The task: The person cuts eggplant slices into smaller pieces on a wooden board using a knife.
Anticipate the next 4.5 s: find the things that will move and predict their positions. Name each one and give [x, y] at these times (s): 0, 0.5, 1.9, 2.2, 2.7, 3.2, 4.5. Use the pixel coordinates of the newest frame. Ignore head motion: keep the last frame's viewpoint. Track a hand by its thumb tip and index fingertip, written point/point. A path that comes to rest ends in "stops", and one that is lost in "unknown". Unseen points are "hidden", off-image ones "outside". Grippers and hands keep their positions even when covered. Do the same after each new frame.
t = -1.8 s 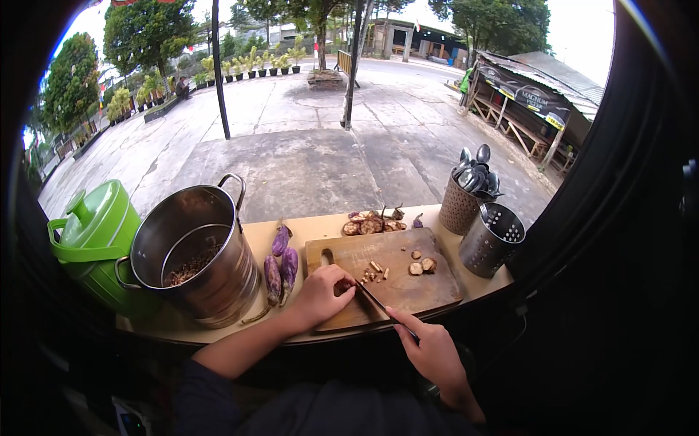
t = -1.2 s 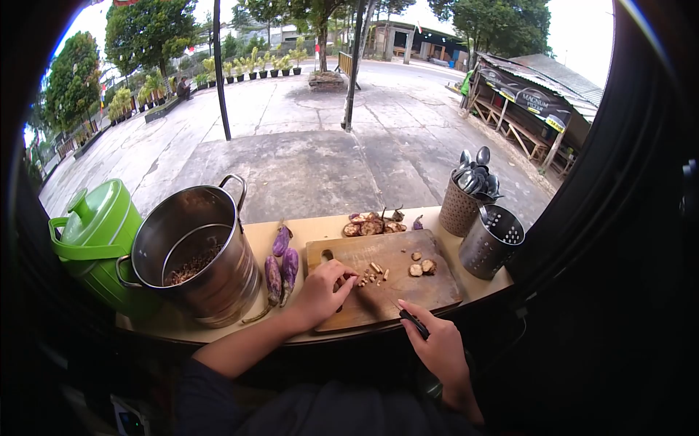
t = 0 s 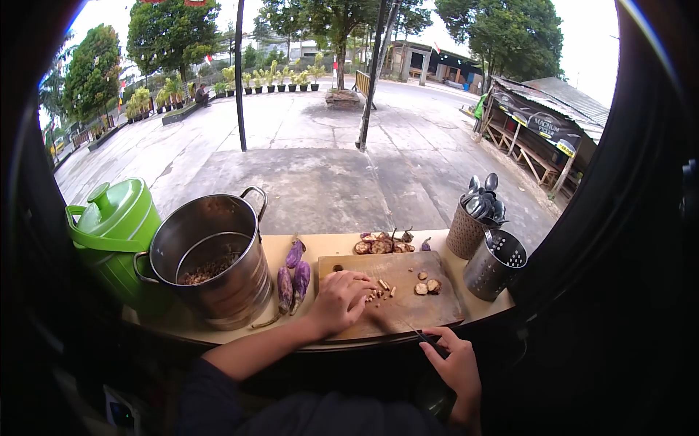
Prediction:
black-handled kitchen knife: [417, 331] [445, 321] [433, 324] [391, 336] [410, 306] [408, 320] [398, 318]
thin eggplant strip: [383, 284] [383, 284] [385, 276] [377, 281] [371, 294] [376, 296] [371, 294]
left hand: [363, 301]/[371, 288] [379, 281]/[382, 277] [378, 278]/[374, 271] [374, 284]/[368, 277] [371, 298]/[364, 292] [373, 304]/[371, 296] [369, 303]/[368, 296]
right hand: [422, 345]/[427, 332] [450, 332]/[454, 322] [438, 333]/[439, 319] [398, 348]/[396, 333] [417, 319]/[415, 304] [416, 336]/[413, 319] [405, 335]/[402, 320]

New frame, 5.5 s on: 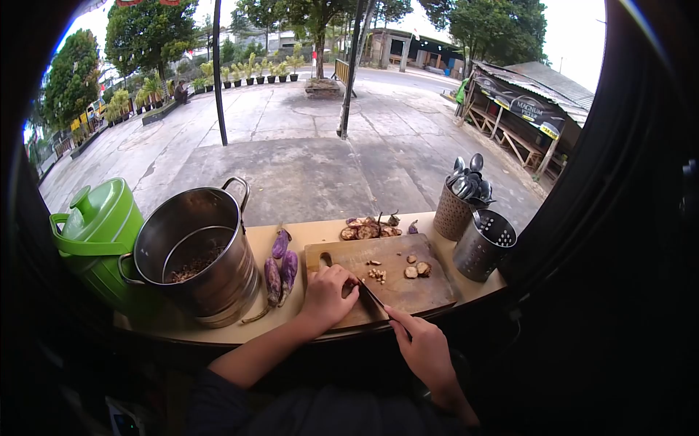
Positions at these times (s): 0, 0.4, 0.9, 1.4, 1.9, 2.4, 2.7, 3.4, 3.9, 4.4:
black-handled kitchen knife: [386, 310] [386, 310] [387, 305] [382, 307] [401, 305] [411, 312] [438, 294] [443, 298] [395, 311] [413, 293]
thin eggplant strip: hidden hidden hidden hidden hidden hidden hidden [380, 269] [375, 263] [368, 278]
left hand: [357, 290]/[352, 283] [356, 289]/[351, 284] [354, 288]/[351, 284] [353, 287]/[350, 283] [356, 286]/[356, 275] [360, 292]/[364, 280] [366, 286]/[370, 272] [388, 279]/[380, 273] [372, 268]/[366, 263] [371, 283]/[364, 275]
right hand: [393, 324]/[390, 308] [397, 326]/[393, 310] [396, 321]/[393, 306] [392, 322]/[389, 306] [405, 314]/[409, 294] [415, 321]/[420, 300] [447, 310]/[451, 295] [454, 312]/[455, 298] [407, 324]/[406, 307] [419, 306]/[420, 292]

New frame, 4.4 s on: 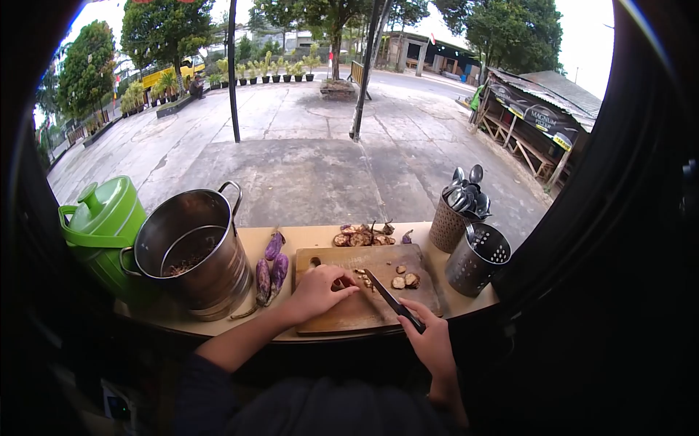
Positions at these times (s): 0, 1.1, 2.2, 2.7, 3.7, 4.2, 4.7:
black-handled kitchen knife: [395, 304] [377, 314] [374, 312] [377, 312] [375, 304] stops
right hand: [399, 318]/[403, 304] [386, 332]/[382, 311] [381, 328]/[378, 310] [386, 332]/[383, 312] [384, 324]/[381, 306] stops

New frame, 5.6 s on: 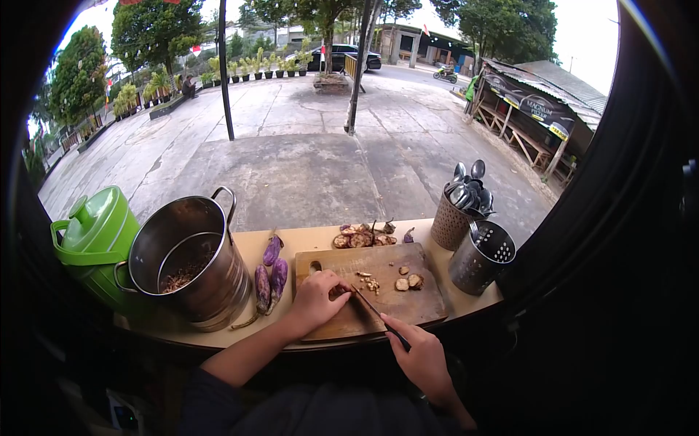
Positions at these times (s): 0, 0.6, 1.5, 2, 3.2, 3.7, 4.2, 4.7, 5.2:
black-handled kitchen knife: [381, 316] [374, 314] [378, 316] [376, 314] [377, 316] [391, 318] [405, 328] [400, 334] [386, 315]
left hand: [349, 296]/[344, 291] [348, 296]/[345, 292] [346, 295]/[343, 290] [348, 295]/[345, 291] [347, 295]/[345, 290] [351, 293]/[356, 282] [355, 302]/[362, 292] [362, 275]/[361, 269] [357, 281]/[352, 276]
right hand: [389, 336]/[386, 316] [383, 332]/[380, 313] [387, 334]/[384, 316] [384, 331]/[382, 312] [386, 334]/[384, 316] [399, 332]/[409, 315] [413, 339]/[424, 328] [407, 345]/[415, 333] [393, 327]/[400, 316]

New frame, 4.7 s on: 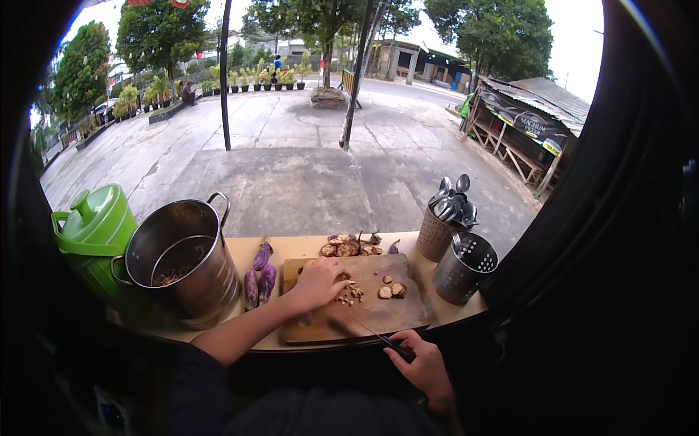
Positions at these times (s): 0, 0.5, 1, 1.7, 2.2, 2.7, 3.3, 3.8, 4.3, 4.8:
black-handled kitchen knife: [382, 339] [368, 320] [383, 316] [380, 317] [381, 317] [374, 322] stops
thin eggplant strip: [348, 282] [341, 283] [341, 284] [342, 288] [342, 288] [343, 292] stops
left hand: [347, 282]/[346, 277] [341, 287]/[338, 283] [341, 292]/[341, 285] [338, 290]/[339, 282] [341, 295]/[339, 285] [343, 298]/[337, 292] stops
right hand: [388, 350]/[397, 338] [375, 331]/[382, 321] [387, 332]/[395, 320] [386, 332]/[392, 321] [388, 333]/[393, 319] [383, 339]/[382, 320] [379, 338]/[375, 319] stops

